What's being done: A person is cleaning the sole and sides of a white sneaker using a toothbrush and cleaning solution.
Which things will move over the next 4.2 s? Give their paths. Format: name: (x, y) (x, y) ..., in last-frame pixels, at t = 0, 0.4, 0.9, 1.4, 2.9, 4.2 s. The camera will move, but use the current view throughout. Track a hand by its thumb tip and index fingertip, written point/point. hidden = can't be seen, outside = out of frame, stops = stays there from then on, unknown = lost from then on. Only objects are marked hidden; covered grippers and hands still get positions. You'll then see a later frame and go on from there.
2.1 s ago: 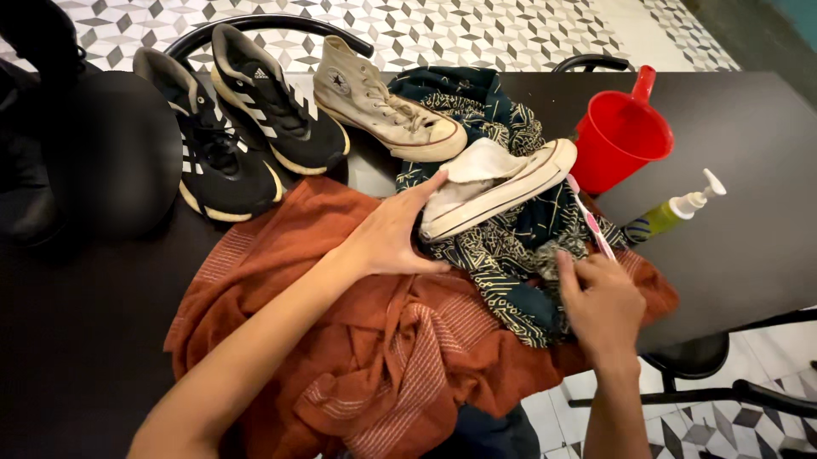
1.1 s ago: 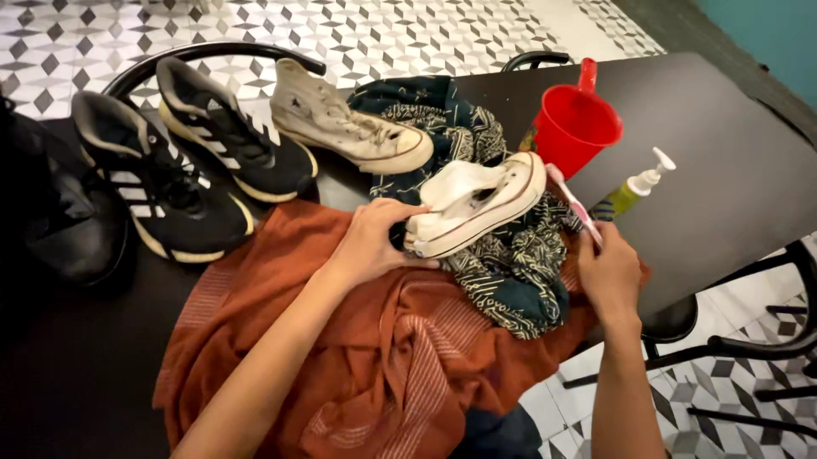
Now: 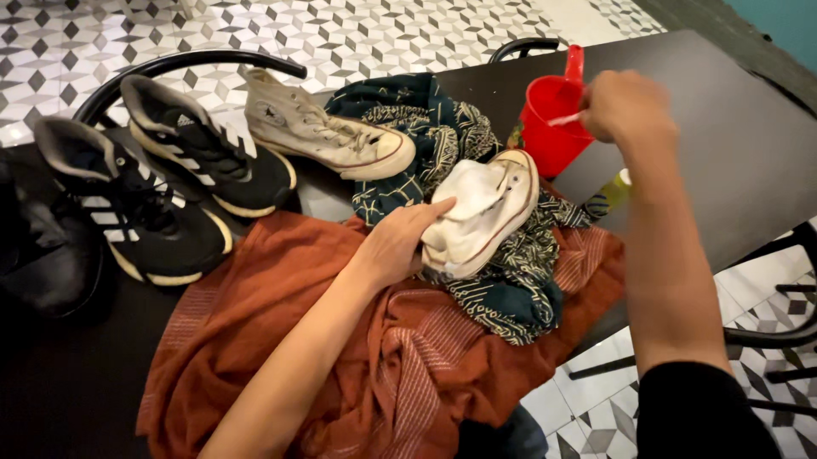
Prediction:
white high-top sneaker: (483, 214) (473, 202) (465, 199) (464, 193) (468, 197) (471, 196)
pink and white toothbrush: (572, 119) (597, 134) (514, 232) (493, 225) (454, 276) (461, 241)
left hand: (426, 254)/(449, 200) (443, 249)/(443, 209) (442, 247)/(422, 218) (443, 244)/(418, 230) (431, 245)/(429, 223) (448, 246)/(431, 215)
right hand: (597, 114)/(586, 115) (607, 152)/(610, 163) (519, 275)/(519, 238) (517, 262)/(512, 236) (468, 303)/(461, 265) (473, 272)/(460, 244)

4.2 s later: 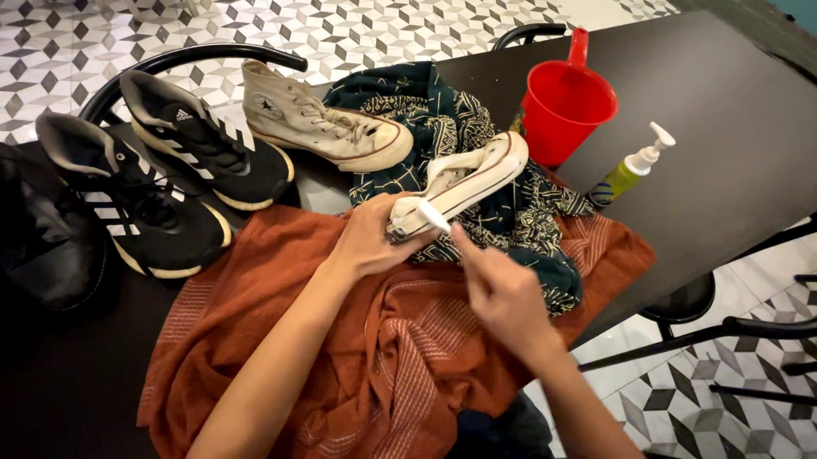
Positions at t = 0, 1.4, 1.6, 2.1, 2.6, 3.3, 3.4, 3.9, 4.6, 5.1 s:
white high-top sneaker: (462, 186) (455, 184) (453, 180) (449, 177) (444, 175) (450, 179) (454, 181) (467, 188) (468, 167) (433, 187)
pink and white toothbrush: (449, 231) (531, 169) (497, 183) (554, 168) (593, 248) (585, 219) (587, 227) (582, 232) stops
dark green patterned cloth: (492, 219) (492, 219) (492, 219) (492, 219) (483, 215) (492, 214) (493, 222) (435, 230) (418, 178) (437, 147)
left hand: (440, 237)/(423, 206) (435, 234)/(412, 218) (429, 229)/(412, 218) (430, 220)/(414, 207) (428, 214)/(414, 198) (429, 224)/(417, 193) (428, 228)/(417, 193) (436, 243)/(432, 208) (427, 233)/(403, 232) (428, 219)/(391, 235)
right hand: (465, 263)/(451, 234) (539, 192)/(533, 161) (507, 216)/(498, 176) (558, 190)/(556, 158) (572, 264)/(580, 283) (601, 222)/(601, 212) (544, 259)/(567, 220) (431, 249)/(436, 238) (405, 241)/(401, 207) (492, 191)/(472, 157)

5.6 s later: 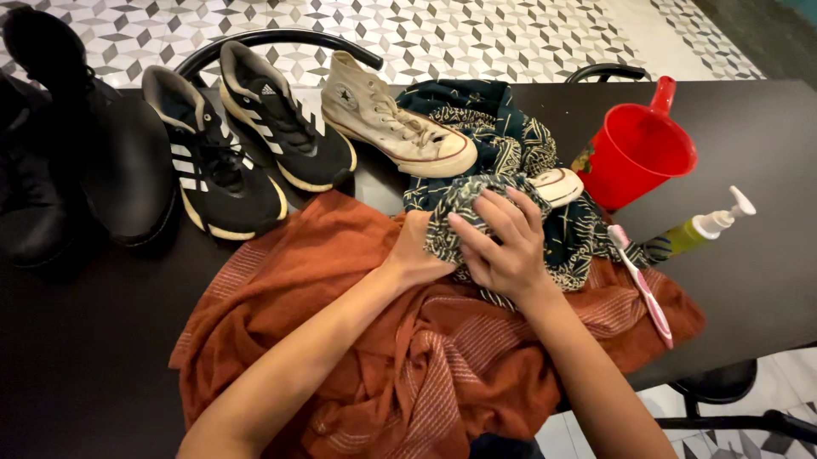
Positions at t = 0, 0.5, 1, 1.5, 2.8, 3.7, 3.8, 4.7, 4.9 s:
white high-top sneaker: (549, 189) (556, 189) (451, 176) (502, 196) (420, 269) (410, 282) (418, 264) (423, 270) (424, 276)
dark green patterned cloth: (492, 189) (485, 193) (500, 194) (544, 210) (515, 204) (493, 205) (509, 206) (524, 201) (530, 208)
left hand: (467, 243)/(444, 250) (465, 232)/(458, 217) (467, 206)/(454, 163) (531, 250)/(504, 166) (443, 210)/(441, 197) (444, 199)/(456, 222) (451, 198)/(459, 217) (461, 195)/(460, 217) (463, 194)/(472, 212)
right hand: (461, 239)/(447, 218) (482, 229)/(489, 180) (550, 212)/(544, 197) (553, 234)/(584, 196) (451, 241)/(425, 214) (407, 274)/(383, 244) (427, 220)/(412, 208) (469, 198)/(453, 170) (490, 172)/(462, 160)

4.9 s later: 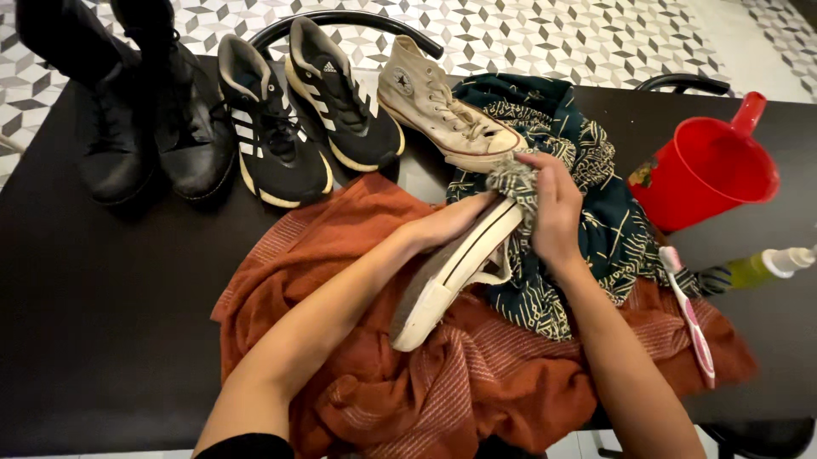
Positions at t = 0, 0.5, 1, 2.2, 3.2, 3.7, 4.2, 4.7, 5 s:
white high-top sneaker: (462, 265) (461, 272) (459, 261) (486, 198) (441, 156) (461, 160) (475, 171) (484, 157) (474, 148)
dark green patterned cloth: (585, 210) (575, 202) (551, 206) (575, 201) (561, 192) (570, 176) (555, 188) (576, 198) (566, 208)
left hand: (514, 187)/(521, 208) (506, 200)/(530, 205) (496, 229)/(495, 235) (474, 144)/(492, 169) (454, 120)/(393, 125) (517, 191)/(450, 147) (512, 203)/(461, 165) (513, 187)/(466, 142) (515, 174)/(479, 144)
right hand: (548, 167)/(519, 152) (507, 199)/(526, 157) (567, 153)/(548, 171) (620, 184)/(602, 166) (494, 214)/(514, 165) (545, 198)/(546, 177) (582, 182)/(561, 164) (622, 164)/(619, 170) (604, 173)/(566, 174)

